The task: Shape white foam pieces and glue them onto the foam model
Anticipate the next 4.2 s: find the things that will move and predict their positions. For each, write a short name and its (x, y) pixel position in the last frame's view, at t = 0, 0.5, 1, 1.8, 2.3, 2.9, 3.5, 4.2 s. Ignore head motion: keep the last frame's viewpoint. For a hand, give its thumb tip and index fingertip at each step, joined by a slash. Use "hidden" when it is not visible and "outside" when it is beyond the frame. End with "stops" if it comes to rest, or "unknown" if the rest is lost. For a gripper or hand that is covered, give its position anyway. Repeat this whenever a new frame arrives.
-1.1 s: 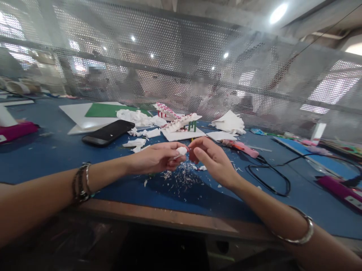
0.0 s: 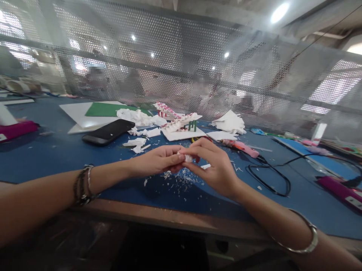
small white foam piece: (188, 158) (185, 158) (185, 160) (186, 165) (186, 162) (188, 163) (186, 156) (186, 156)
left hand: (188, 156)/(183, 164) (188, 152)/(181, 166) (188, 152)/(179, 166) (190, 158)/(180, 171) (191, 158)/(180, 172) (190, 159)/(181, 171) (190, 163)/(185, 166) (189, 161)/(185, 170)
right hand: (184, 162)/(179, 156) (184, 162)/(183, 158) (183, 162)/(182, 161) (183, 170)/(183, 165) (180, 173)/(187, 161) (182, 166)/(194, 168) (186, 161)/(194, 166) (185, 162)/(194, 164)

